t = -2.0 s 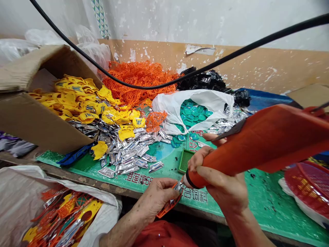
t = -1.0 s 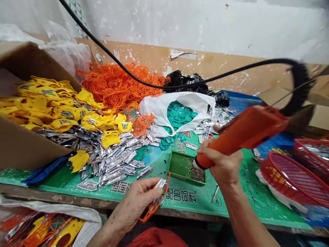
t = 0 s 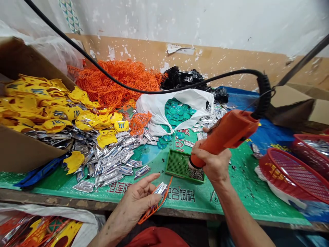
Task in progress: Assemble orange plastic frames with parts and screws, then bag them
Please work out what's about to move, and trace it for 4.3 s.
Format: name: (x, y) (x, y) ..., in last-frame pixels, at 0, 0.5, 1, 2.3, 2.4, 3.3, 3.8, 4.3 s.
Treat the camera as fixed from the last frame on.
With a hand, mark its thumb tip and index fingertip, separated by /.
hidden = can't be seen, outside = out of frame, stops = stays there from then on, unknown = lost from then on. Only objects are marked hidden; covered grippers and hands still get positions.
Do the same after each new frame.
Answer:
orange electric screwdriver: (224, 136) (243, 135) (245, 130) (269, 122) (278, 124) (281, 131) (279, 133) (271, 130)
orange plastic lattice frame: (156, 202) (151, 183) (164, 156) (173, 148) (171, 148) (171, 163) (170, 170) (163, 172)
left hand: (163, 193)/(161, 175) (154, 181)/(159, 180) (170, 169)/(173, 168) (172, 161)/(177, 163) (173, 161)/(176, 167) (173, 174)/(175, 174) (175, 179)/(177, 180) (165, 181)/(170, 169)
right hand: (193, 148)/(198, 147) (203, 145)/(207, 145) (204, 143)/(208, 138) (220, 139)/(227, 114) (224, 139)/(231, 115) (219, 153)/(226, 126) (216, 161)/(223, 122) (211, 158)/(216, 126)

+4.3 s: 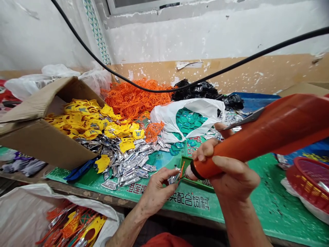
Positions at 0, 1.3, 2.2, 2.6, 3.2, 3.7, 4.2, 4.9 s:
orange electric screwdriver: (261, 134) (225, 153) (219, 155) (219, 160) (220, 163) (226, 164) (228, 169) (256, 134)
orange plastic lattice frame: (176, 176) (174, 189) (174, 188) (174, 188) (174, 189) (174, 191) (173, 188) (169, 185)
left hand: (178, 184)/(182, 173) (177, 191)/(179, 190) (177, 193)/(178, 189) (178, 193)/(178, 191) (181, 193)/(179, 193) (176, 195)/(178, 197) (174, 194)/(177, 194) (164, 175)/(167, 171)
right hand: (214, 158)/(217, 131) (191, 170)/(199, 141) (189, 171)/(196, 143) (188, 175)/(196, 143) (185, 178)/(195, 145) (177, 181)/(185, 155) (177, 183)/(185, 155) (220, 148)/(231, 144)

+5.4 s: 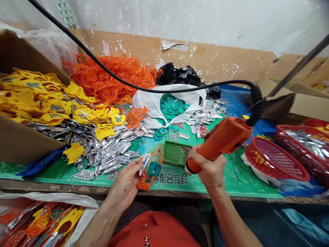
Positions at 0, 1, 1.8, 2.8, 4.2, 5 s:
orange electric screwdriver: (221, 141) (234, 106) (227, 108) (231, 114) (228, 93) (228, 93)
orange plastic lattice frame: (152, 167) (165, 194) (165, 189) (170, 186) (161, 168) (151, 165)
silver plastic trim piece: hidden hidden hidden hidden (207, 143) (164, 161)
left hand: (146, 162)/(147, 158) (171, 176)/(173, 161) (168, 171)/(164, 184) (168, 172)/(170, 179) (153, 157)/(154, 151) (141, 156)/(142, 154)
right hand: (189, 151)/(194, 153) (186, 133)/(192, 131) (181, 136)/(186, 138) (173, 148)/(179, 145) (204, 144)/(205, 144) (166, 164)/(166, 165)

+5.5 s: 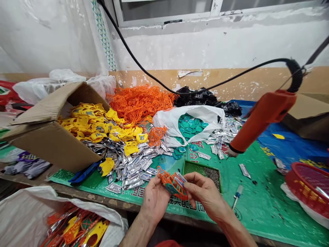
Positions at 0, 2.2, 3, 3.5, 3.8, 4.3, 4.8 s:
orange plastic lattice frame: (172, 184) (167, 188) (167, 190) (166, 188) (166, 187) (167, 186) (164, 185)
silver plastic trim piece: (180, 179) (249, 183) stops
silver plastic trim piece: hidden hidden (164, 147) (167, 158) (174, 169) (184, 169) (185, 190)
left hand: (163, 175)/(165, 173) (158, 176)/(163, 180) (156, 174)/(159, 177) (157, 173)/(159, 176) (155, 171)/(157, 174) (155, 169)/(158, 174) (160, 174)/(159, 177)

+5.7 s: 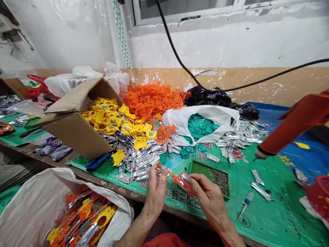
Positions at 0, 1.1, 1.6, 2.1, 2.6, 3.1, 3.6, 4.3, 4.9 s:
orange plastic lattice frame: (177, 180) (182, 179) (186, 184) (187, 184) (186, 184) (187, 185) (192, 188) (191, 191) (180, 206)
silver plastic trim piece: (185, 181) (184, 194) (188, 202) (185, 199) (184, 200) (185, 201) (187, 202) hidden hidden
left hand: (165, 170)/(161, 163) (179, 196)/(185, 188) (178, 205)/(185, 199) (180, 204)/(186, 196) (180, 201)/(187, 198) (180, 201)/(188, 199) (180, 203)/(188, 196) (178, 204)/(189, 198) (185, 211)/(179, 223)
right hand: (190, 180)/(185, 180) (194, 197)/(192, 196) (197, 202)/(192, 201) (197, 203)/(192, 202) (196, 202)/(192, 201) (197, 202)/(193, 202) (201, 206)/(196, 203) (199, 208)/(193, 206) (185, 208)/(186, 218)

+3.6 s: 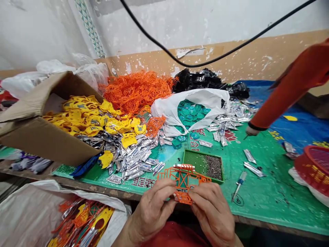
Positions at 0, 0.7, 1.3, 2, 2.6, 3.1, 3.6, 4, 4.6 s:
orange electric screwdriver: (289, 89) (289, 89) (289, 89) (289, 89) (285, 85) (269, 132) (256, 143) (253, 145) (249, 149)
orange plastic lattice frame: (183, 181) (183, 184) (172, 202) (179, 197) (179, 197) (179, 197) (178, 198) stops
silver plastic trim piece: (178, 198) hidden hidden (180, 192) (181, 190) (183, 190) (182, 189) (182, 191) (181, 192)
left hand: (172, 198)/(179, 192) (171, 200)/(181, 192) (177, 207)/(172, 219) (182, 196)/(187, 202) (179, 191)/(187, 191) (184, 192)/(191, 193) (184, 193)/(191, 193) (186, 192)/(192, 195) (185, 195)/(190, 193)
right hand: (194, 198)/(188, 196) (192, 200)/(186, 199) (177, 204)/(180, 212) (320, 128)/outside (239, 109)/(250, 99) (205, 158)/(212, 129) (199, 165)/(209, 132) (196, 168)/(204, 137) (188, 174)/(194, 152)

